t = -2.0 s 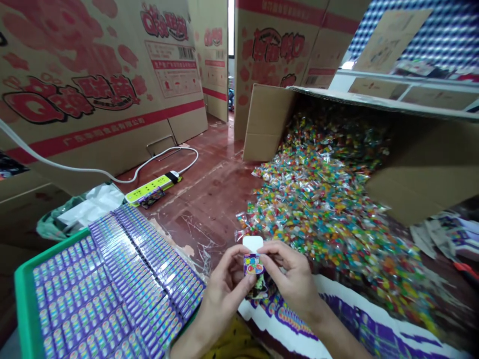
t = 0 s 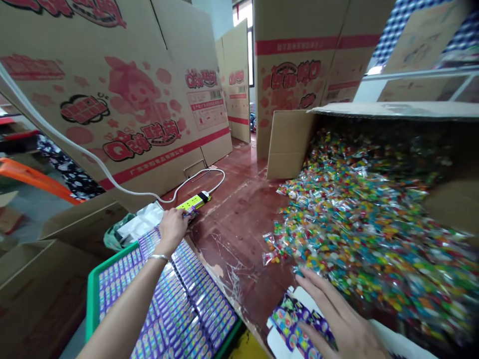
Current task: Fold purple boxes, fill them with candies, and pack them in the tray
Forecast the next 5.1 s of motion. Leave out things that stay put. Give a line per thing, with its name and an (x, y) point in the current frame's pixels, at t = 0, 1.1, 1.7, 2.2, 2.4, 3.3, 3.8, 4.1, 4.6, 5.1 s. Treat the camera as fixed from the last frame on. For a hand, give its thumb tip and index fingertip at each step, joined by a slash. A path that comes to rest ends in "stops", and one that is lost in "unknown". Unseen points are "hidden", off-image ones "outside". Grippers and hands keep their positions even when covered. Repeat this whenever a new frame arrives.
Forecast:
small purple candy box: (288, 317) (297, 317) (294, 331) (295, 315) (295, 315) (296, 325) (294, 329) (284, 313) (290, 342) (292, 298)
clear candy packet: hidden hidden hidden hidden hidden hidden hidden hidden (306, 269) (324, 272)
left hand: (191, 214)/(187, 210) (295, 319)/(282, 311) (299, 348)/(314, 313) (298, 316)/(300, 311) (294, 311)/(285, 294) (293, 319)/(282, 300) (290, 324)/(287, 287) (281, 306)/(275, 281) (283, 315)/(270, 303) (291, 312)/(289, 305)
right hand: (309, 315)/(298, 279) (310, 288)/(312, 300) (315, 341)/(297, 307) (307, 323)/(302, 307) (304, 310)/(309, 336) (300, 309)/(305, 309) (294, 291)/(303, 306) (286, 342)/(285, 286) (315, 321)/(304, 267) (337, 266)/(334, 268)

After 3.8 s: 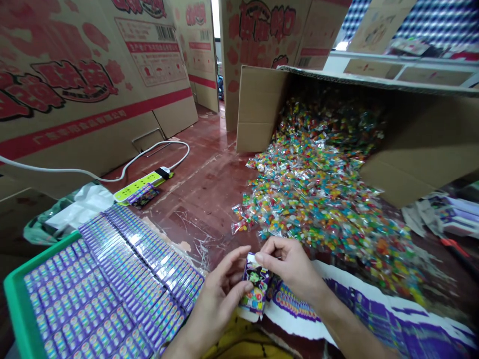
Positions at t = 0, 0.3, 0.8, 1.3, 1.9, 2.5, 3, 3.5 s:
small purple candy box: (255, 285) (247, 274) (253, 295) (255, 260) (263, 263) (263, 280) (265, 279) (250, 270)
clear candy packet: hidden hidden (268, 234) (283, 234) hidden hidden hidden hidden
left hand: (252, 281)/(250, 252) (244, 269)/(240, 248) (246, 276)/(235, 268) (253, 272)/(253, 266) (259, 273)/(249, 244) (262, 280)/(250, 258) (258, 283)/(256, 253) (250, 270)/(246, 248)
right hand: (256, 254)/(264, 264) (248, 297)/(249, 252) (273, 273)/(266, 232) (294, 227)/(292, 229) (273, 258)/(267, 242) (267, 262)/(270, 262) (263, 252)/(271, 263) (259, 286)/(250, 248)

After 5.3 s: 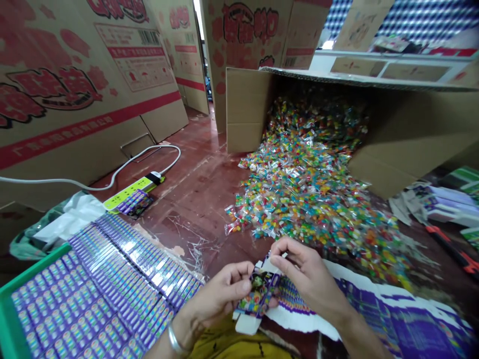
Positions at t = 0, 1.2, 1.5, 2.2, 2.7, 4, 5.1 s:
small purple candy box: (258, 293) (257, 292) (255, 301) (257, 273) (258, 285) (246, 282) (259, 265)
clear candy packet: hidden hidden hidden hidden hidden (277, 227) (261, 244)
left hand: (255, 286)/(261, 285) (261, 333)/(276, 294) unknown
right hand: (274, 255)/(274, 263) (278, 331)/(261, 312) (268, 320)/(266, 315) (264, 265)/(263, 246) (265, 262)/(266, 264) (276, 252)/(272, 224) (265, 246)/(259, 248)

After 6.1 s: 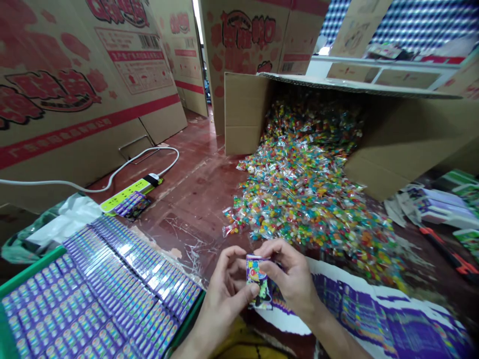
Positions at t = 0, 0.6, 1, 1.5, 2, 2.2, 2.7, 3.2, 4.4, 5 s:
small purple candy box: (258, 281) (257, 280) (247, 271) (133, 205) (131, 203) hidden hidden hidden hidden hidden
small purple candy box: (264, 275) (264, 275) (264, 275) (264, 275) (264, 275) (264, 275) (266, 275) (259, 290) (254, 273) (257, 285)
left hand: (259, 286)/(245, 257) (254, 289)/(246, 254) (245, 272)/(238, 248) (141, 216)/(138, 213) (135, 210)/(132, 207) (182, 230)/(174, 225) (260, 292)/(252, 272) (258, 289)/(267, 280) (252, 271)/(235, 249) (254, 278)/(248, 263)
right hand: (261, 260)/(264, 256) (256, 254)/(261, 263) (254, 289)/(246, 248) (262, 273)/(260, 237) (289, 270)/(287, 240) (296, 258)/(288, 246) (272, 251)/(271, 254) (280, 268)/(273, 256) (263, 265)/(259, 255) (265, 262)/(262, 264)

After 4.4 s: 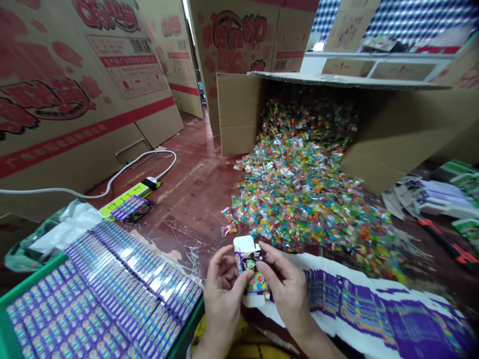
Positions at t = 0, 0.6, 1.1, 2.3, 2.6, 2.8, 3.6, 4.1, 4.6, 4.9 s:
small purple candy box: (251, 271) (255, 282) (254, 285) (226, 262) (245, 260) (247, 258) (252, 272) (251, 274) (243, 271) (233, 262)
clear candy packet: hidden hidden hidden (264, 229) (252, 226) (247, 239) hidden hidden hidden hidden
left hand: (250, 269)/(233, 248) (251, 276)/(245, 262) (251, 282)/(240, 267) (226, 273)/(228, 260) (245, 272)/(244, 260) (248, 271)/(247, 263) (253, 275)/(242, 254) (249, 279)/(239, 254) (242, 269)/(235, 250) (221, 262)/(220, 256)
right hand: (261, 263)/(257, 253) (262, 260)/(259, 262) (251, 258)/(258, 263) (264, 217)/(261, 219) (261, 224)/(259, 216) (256, 236)/(250, 236) (257, 254)/(259, 253) (248, 253)/(254, 256) (250, 299)/(241, 249) (245, 285)/(239, 239)

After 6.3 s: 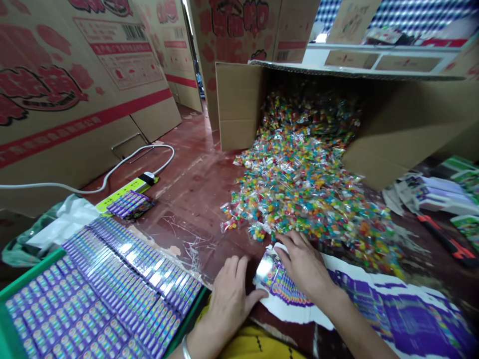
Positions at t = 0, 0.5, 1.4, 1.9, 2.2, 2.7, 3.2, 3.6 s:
small purple candy box: (268, 269) (264, 275) (258, 301) (256, 272) (259, 273) (257, 285) (258, 289) (252, 290)
left hand: (261, 290)/(250, 261) (265, 290)/(257, 276) (266, 327)/(279, 293) (255, 270)/(247, 261) (254, 274)/(246, 247) (251, 277)/(243, 263) (251, 284)/(248, 262) (248, 280)/(247, 267)
right hand: (278, 248)/(274, 241) (283, 255)/(278, 258) (281, 325)/(278, 329) (265, 266)/(265, 283) (265, 266)/(263, 248) (264, 265)/(266, 262) (259, 261)/(262, 268) (256, 280)/(252, 275)

